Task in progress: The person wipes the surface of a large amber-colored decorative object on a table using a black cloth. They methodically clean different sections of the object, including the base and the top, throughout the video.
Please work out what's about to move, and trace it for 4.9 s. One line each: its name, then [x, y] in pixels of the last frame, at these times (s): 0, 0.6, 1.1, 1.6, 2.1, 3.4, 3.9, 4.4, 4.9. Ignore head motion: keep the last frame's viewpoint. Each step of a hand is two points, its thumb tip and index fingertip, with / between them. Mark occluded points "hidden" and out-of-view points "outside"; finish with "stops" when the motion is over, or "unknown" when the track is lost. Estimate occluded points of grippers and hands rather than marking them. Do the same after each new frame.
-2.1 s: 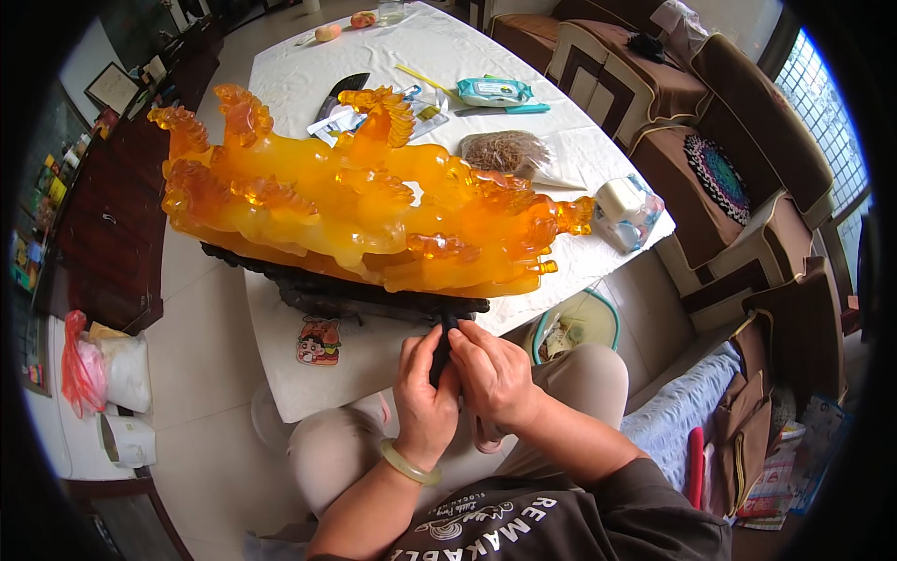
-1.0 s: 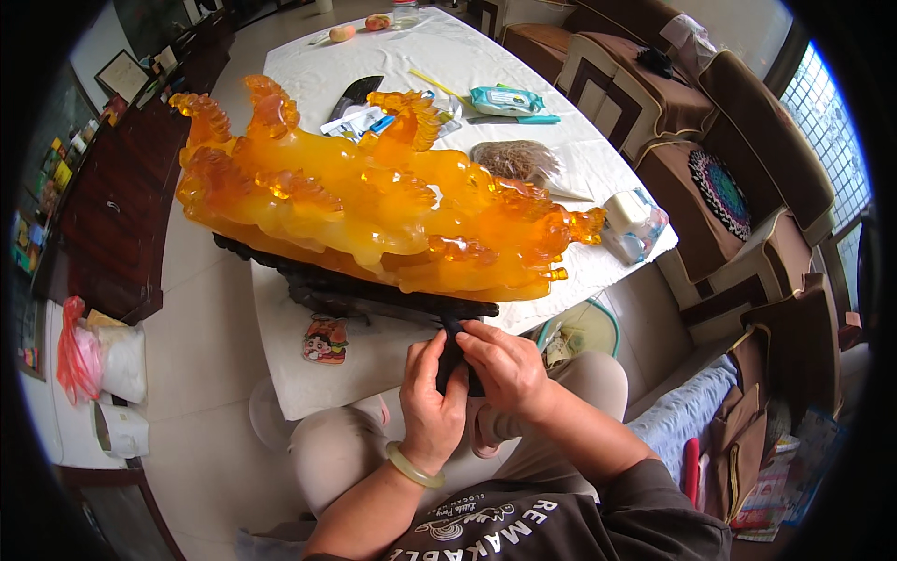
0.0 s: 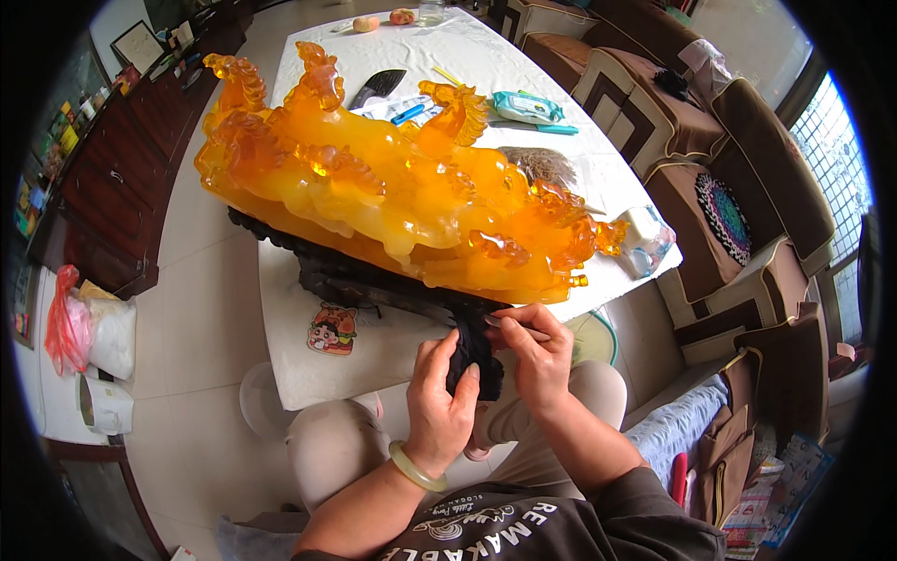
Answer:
black cloth: [474, 358] [478, 353] [468, 365] [461, 374] [461, 374] [445, 350] [443, 337] stops
thin metal pick tool: [516, 328] [522, 318] [510, 327] [531, 349] [526, 362] hidden hidden hidden hidden
left hand: [473, 368]/[459, 332] [478, 365]/[464, 328] [454, 353]/[451, 335] [434, 346]/[435, 332] [427, 343]/[436, 335] [442, 337]/[442, 319] [444, 343]/[431, 311] [450, 345]/[440, 317] [442, 345]/[431, 315]
right hand: [503, 320]/[499, 316] [513, 310]/[507, 310] [514, 328]/[507, 323] [540, 350]/[531, 344] [539, 365]/[529, 356] [469, 369]/[458, 344] [462, 361]/[452, 330] [464, 363]/[457, 333] [454, 346]/[451, 325]

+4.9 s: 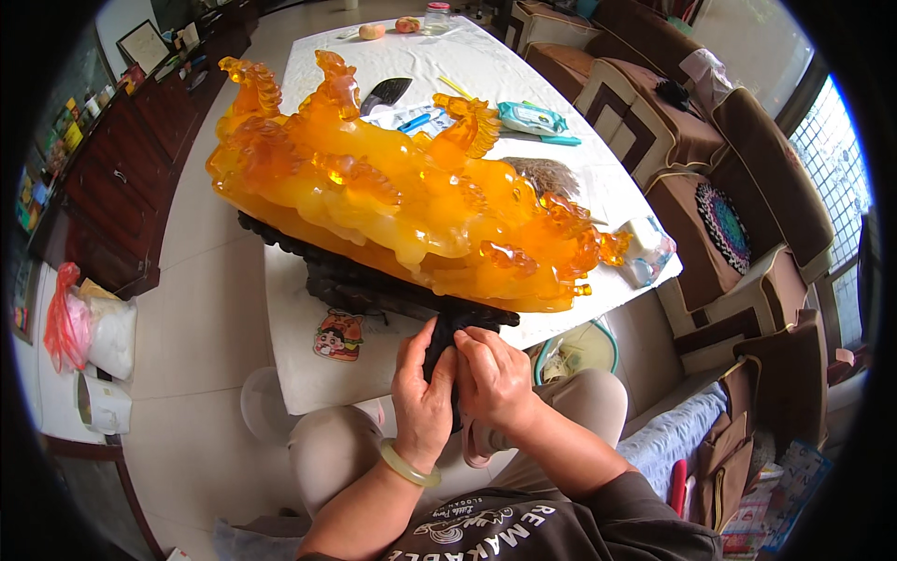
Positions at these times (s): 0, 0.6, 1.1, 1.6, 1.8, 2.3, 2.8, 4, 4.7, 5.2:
black cloth: [446, 345] [445, 349] [468, 355] [507, 362] [507, 361] [509, 361] [500, 358] [502, 361] [488, 361] [485, 359]
left hand: [449, 352]/[438, 322] [451, 357]/[444, 325] [465, 367]/[463, 338] [504, 390]/[502, 338] [504, 389]/[501, 335] [502, 391]/[504, 343] [502, 386]/[497, 334] [502, 390]/[502, 336] [489, 380]/[483, 338] [486, 377]/[479, 336]
right hand: [461, 353]/[459, 332] [465, 354]/[464, 337] [485, 361]/[482, 349] [526, 361]/[529, 350] [522, 357]/[526, 346] [524, 365]/[528, 354] [517, 366]/[516, 345] [518, 367]/[516, 349] [503, 359]/[504, 349] [501, 353]/[500, 343]

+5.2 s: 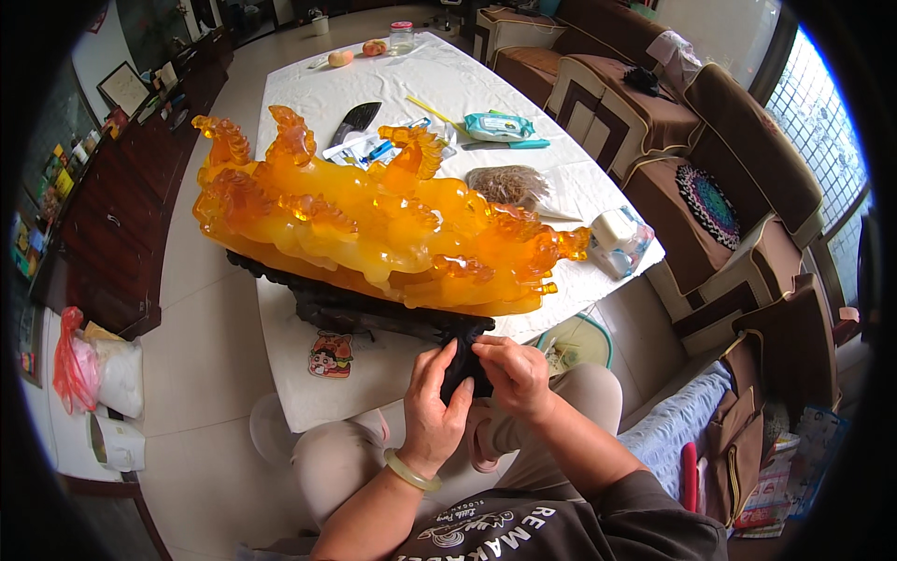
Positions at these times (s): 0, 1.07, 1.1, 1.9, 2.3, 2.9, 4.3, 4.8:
black cloth: [465, 365] [447, 361] [447, 362] [449, 365] [491, 370] [484, 366] [492, 362] [483, 365]
left hand: [468, 381]/[457, 343] [454, 378]/[442, 341] [453, 378]/[442, 340] [455, 379]/[447, 347] [490, 397]/[489, 354] [488, 393]/[482, 348] [491, 399]/[485, 352] [482, 399]/[472, 358]
right hand: [481, 358]/[478, 349] [467, 370]/[458, 348] [466, 371]/[457, 348] [467, 383]/[459, 355] [507, 376]/[507, 362] [499, 381]/[494, 359] [523, 352]/[506, 339] [518, 351]/[505, 339]

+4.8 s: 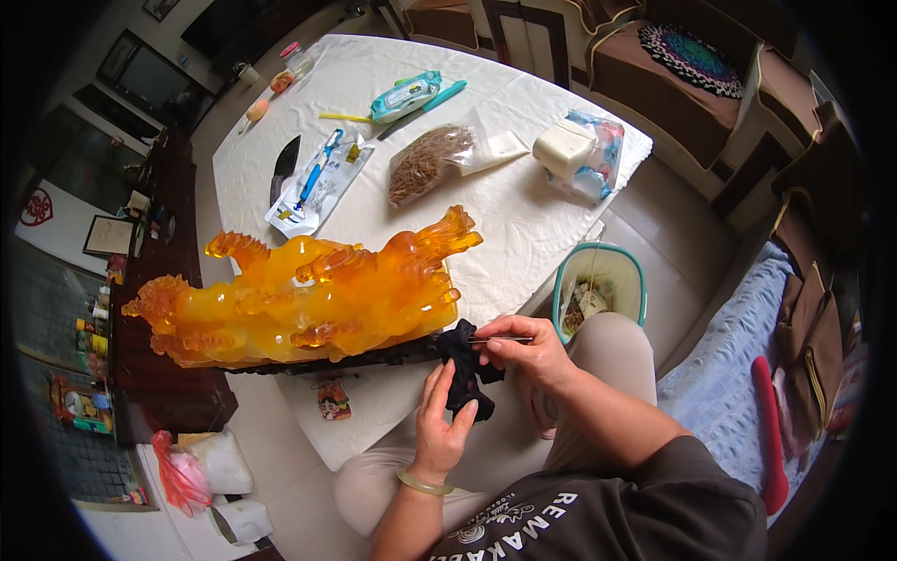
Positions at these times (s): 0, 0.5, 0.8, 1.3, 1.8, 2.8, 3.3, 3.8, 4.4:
black cloth: [464, 367] [462, 364] [462, 365] [461, 366] [462, 366] [463, 365] [462, 372] [452, 381] [445, 384]
thin metal pick tool: [498, 339] [494, 337] [484, 338] [473, 338] hidden hidden hidden hidden hidden
right hand: [491, 343]/[476, 334] [491, 344]/[477, 334] [483, 344]/[471, 329] [480, 344]/[477, 338] [480, 349]/[477, 341] [483, 346]/[477, 334] [487, 357]/[477, 342] [475, 368]/[467, 349] [462, 371]/[465, 367]

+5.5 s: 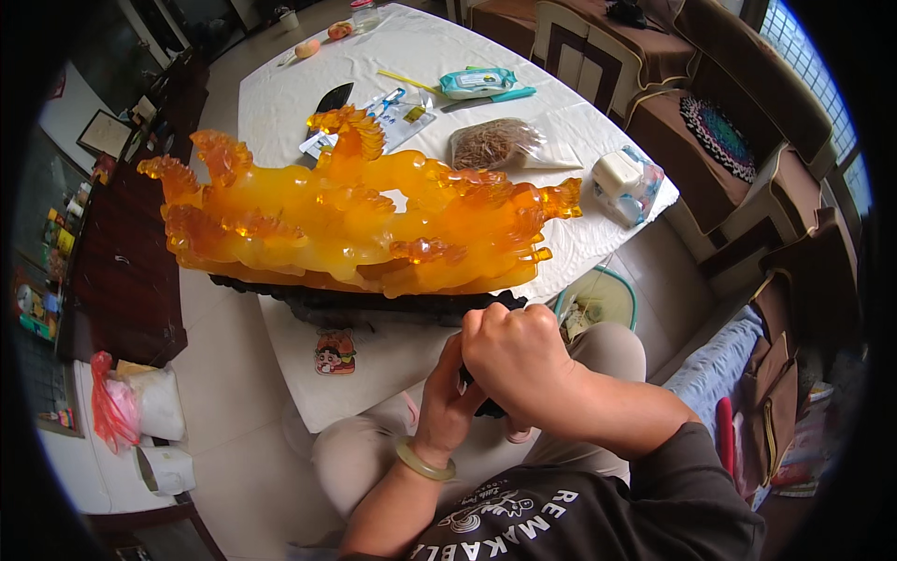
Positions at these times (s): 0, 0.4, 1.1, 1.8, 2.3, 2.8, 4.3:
black cloth: [479, 393] [491, 349] [478, 351] [497, 353] [485, 351] [495, 352] [484, 354]
left hand: [496, 382]/[478, 327] [498, 369]/[483, 319] [479, 367]/[469, 327] [499, 375]/[489, 336] [493, 372]/[480, 329] stops
right hand: [490, 358]/[494, 344] [514, 318]/[515, 311] [498, 311]/[497, 306] [523, 335]/[521, 326] [514, 324]/[510, 318] [517, 335]/[519, 330] [510, 335]/[516, 328]

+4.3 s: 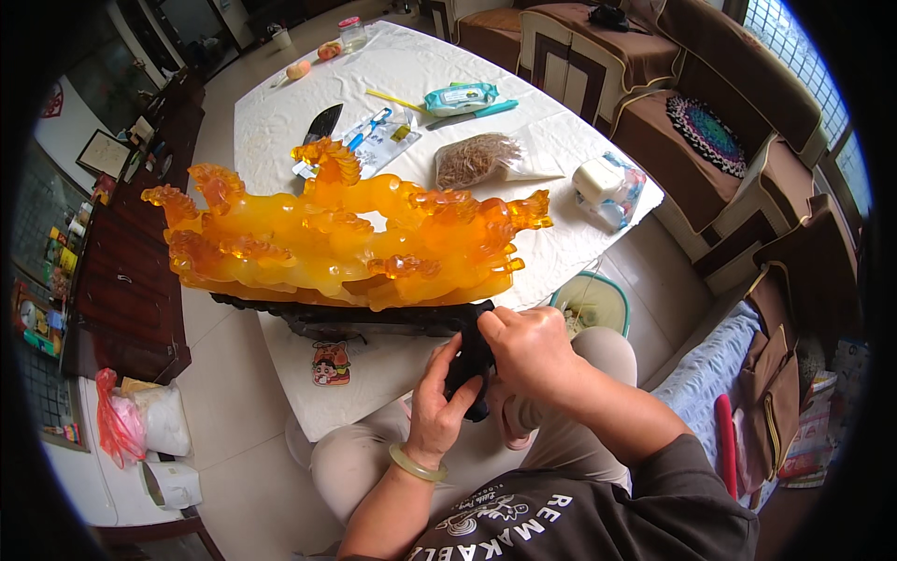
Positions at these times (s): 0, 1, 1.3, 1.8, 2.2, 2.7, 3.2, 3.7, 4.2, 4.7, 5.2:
black cloth: [469, 362] [449, 372] [441, 374] [442, 367] [441, 364] [450, 368] [446, 367] [450, 366] [449, 365] [463, 360] [466, 365]
left hand: [477, 381]/[463, 336] [451, 371]/[442, 352] [439, 369]/[428, 350] [441, 367]/[431, 346] [444, 367]/[434, 347] [449, 367]/[442, 348] [444, 366]/[436, 344] [452, 367]/[443, 347] [451, 366]/[444, 345] [466, 372]/[458, 345] [473, 375]/[467, 349]
right hand: [494, 343]/[498, 336] [465, 355]/[463, 346] [455, 353]/[453, 344] [461, 356]/[463, 350] [462, 351]/[458, 344] [471, 357]/[468, 344] [466, 355]/[466, 347] [475, 357]/[472, 345] [471, 359]/[467, 341] [488, 348]/[481, 334] [484, 354]/[485, 351]

